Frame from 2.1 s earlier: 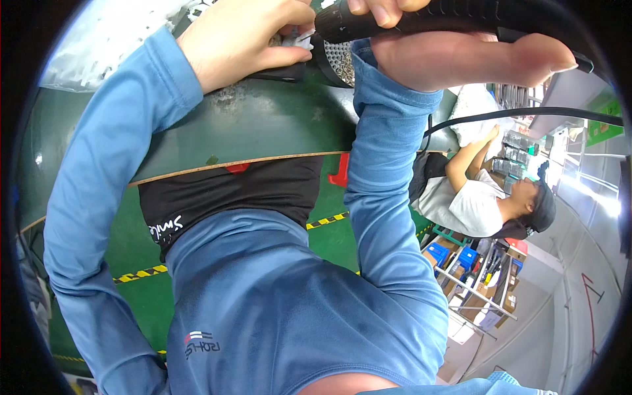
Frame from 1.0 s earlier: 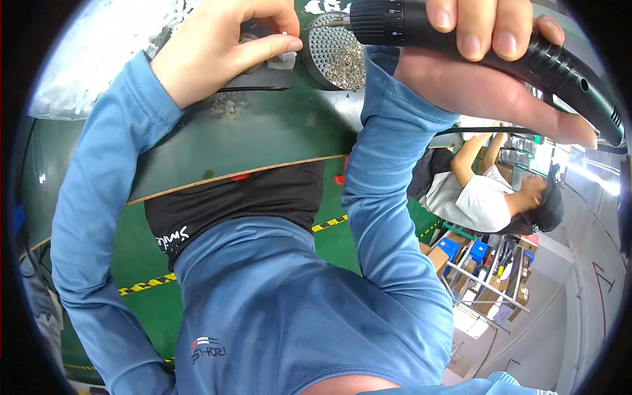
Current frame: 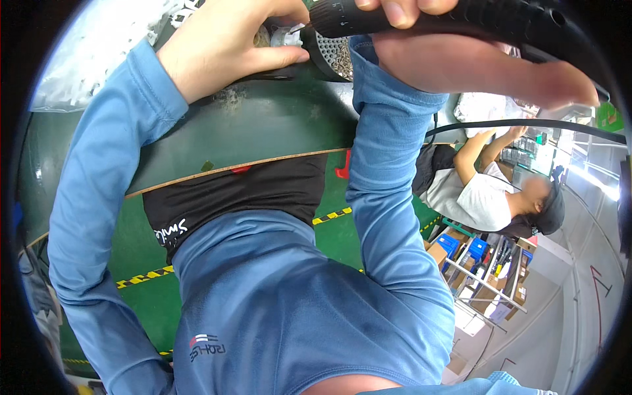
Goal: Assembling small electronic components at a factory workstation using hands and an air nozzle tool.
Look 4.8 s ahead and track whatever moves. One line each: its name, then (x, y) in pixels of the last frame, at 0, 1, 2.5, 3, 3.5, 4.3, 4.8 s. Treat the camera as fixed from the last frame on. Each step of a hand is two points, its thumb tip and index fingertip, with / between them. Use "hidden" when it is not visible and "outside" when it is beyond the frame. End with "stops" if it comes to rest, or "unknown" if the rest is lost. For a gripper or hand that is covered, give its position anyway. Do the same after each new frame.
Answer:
black electric screwdriver: (464, 14) (328, 14) hidden hidden hidden outside outside

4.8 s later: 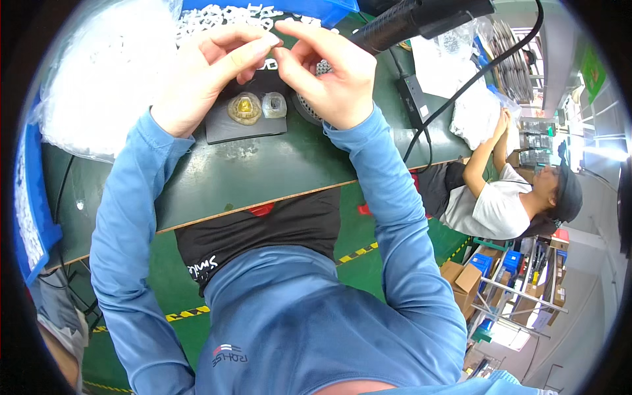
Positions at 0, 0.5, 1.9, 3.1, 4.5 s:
small white plastic block: (271, 39) (279, 74) (272, 98) stops
white plastic bracket: hidden hidden hidden (280, 68) (271, 94)
left hand: (259, 46)/(272, 48) (271, 74)/(273, 87) (227, 44)/(220, 40) (267, 55)/(273, 66) (255, 68)/(250, 63)
right hand: (277, 55)/(275, 28) (274, 91)/(270, 59) (270, 113)/(270, 92) (275, 86)/(286, 48) (275, 125)/(285, 92)

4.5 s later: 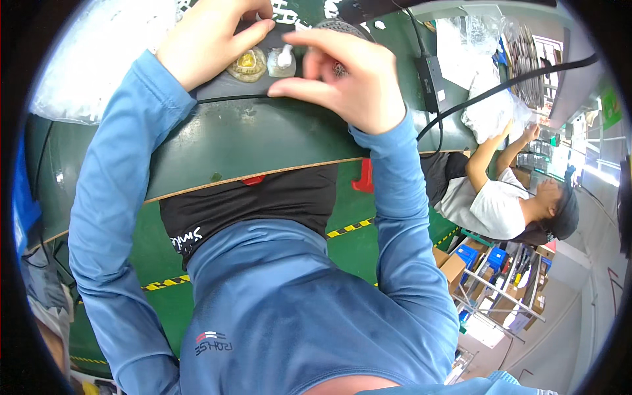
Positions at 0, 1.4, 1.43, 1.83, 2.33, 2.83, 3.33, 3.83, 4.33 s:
black electric screwdriver: (365, 8) (381, 27) (381, 27) (405, 34) (337, 40) (324, 42) (321, 39) (404, 32) (386, 14)
left hand: (269, 22)/(264, 16) (262, 20)/(259, 16) (262, 20)/(260, 17) (262, 20)/(260, 15) (275, 21)/(285, 12) (277, 68)/(286, 44) (259, 69)/(257, 35) (266, 67)/(264, 43) (278, 66)/(266, 44)
right hand: (284, 86)/(301, 51) (498, 7)/outside (499, 7)/outside (586, 97)/outside (508, 16)/outside (510, 11)/outside outside (538, 109)/outside (495, 6)/outside

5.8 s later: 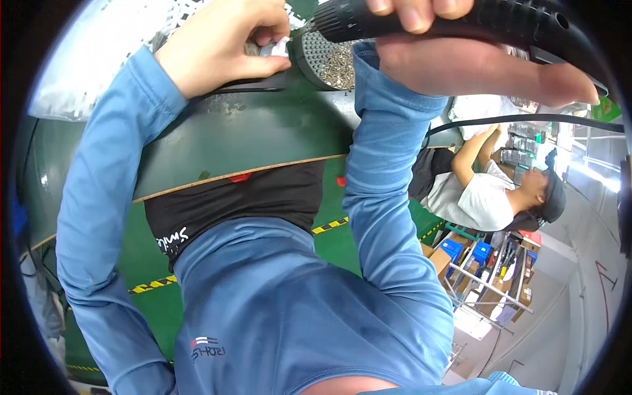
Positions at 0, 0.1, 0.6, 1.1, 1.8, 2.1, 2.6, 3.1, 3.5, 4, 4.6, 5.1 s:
black electric screwdriver: (464, 16) (439, 11) outside outside outside outside (392, 1) (407, 10) (413, 14) outside stops
white plastic bracket: (281, 44) (281, 45) (280, 46) (280, 48) (281, 49) (272, 40) (262, 30) hidden hidden hidden hidden hidden
left hand: (274, 61)/(270, 39) (276, 60)/(273, 37) (277, 62)/(283, 31) (277, 60)/(276, 32) (282, 58)/(286, 34) (289, 59)/(294, 31) (250, 33)/(251, 14) unknown

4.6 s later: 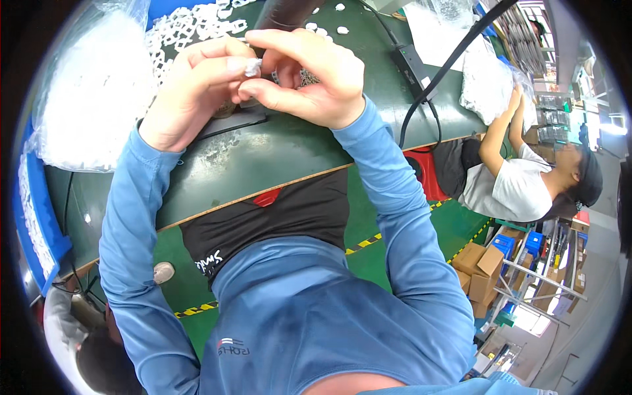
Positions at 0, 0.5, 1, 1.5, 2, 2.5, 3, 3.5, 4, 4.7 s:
small white plastic block: (253, 67) (257, 54) (260, 51) (265, 57) (252, 89) stops
white plastic bracket: hidden hidden hidden hidden hidden hidden hidden hidden (261, 76) (250, 83)
left hand: (237, 58)/(250, 69) (242, 50)/(258, 60) (251, 57)/(261, 56) (255, 60)/(269, 68) (210, 40)/(201, 35) (223, 41)/(213, 44) (240, 50)/(229, 50) (241, 25)/(231, 23) (251, 68)/(249, 63) (233, 57)/(224, 55)
right hand: (246, 88)/(248, 49) (249, 70)/(254, 42) (253, 69)/(256, 49) (258, 72)/(262, 44) (252, 102)/(252, 82) (252, 101)/(251, 84) (248, 100)/(247, 80) (266, 85)/(268, 63) (256, 96)/(254, 62) (250, 113)/(249, 78)

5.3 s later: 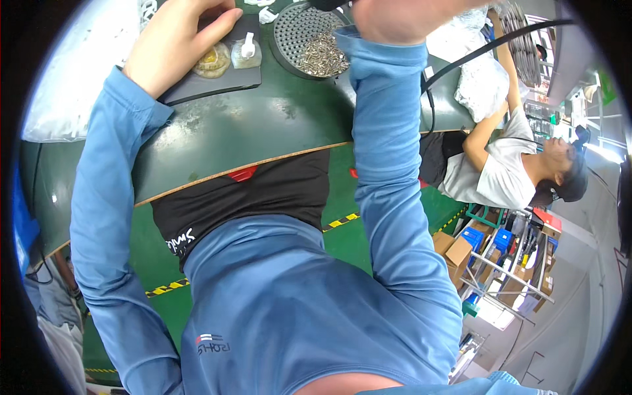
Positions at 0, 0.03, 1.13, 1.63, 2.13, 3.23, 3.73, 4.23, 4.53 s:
black electric screwdriver: (331, 4) (339, 3) (349, 6) (326, 11) (292, 21) (276, 25) (357, 9) outside outside
left hand: (234, 14)/(225, 13) (234, 13)/(226, 12) (227, 15)/(220, 11) (251, 26)/(242, 9) (253, 58)/(265, 21) (249, 53)/(238, 23) (243, 61)/(242, 36) stops

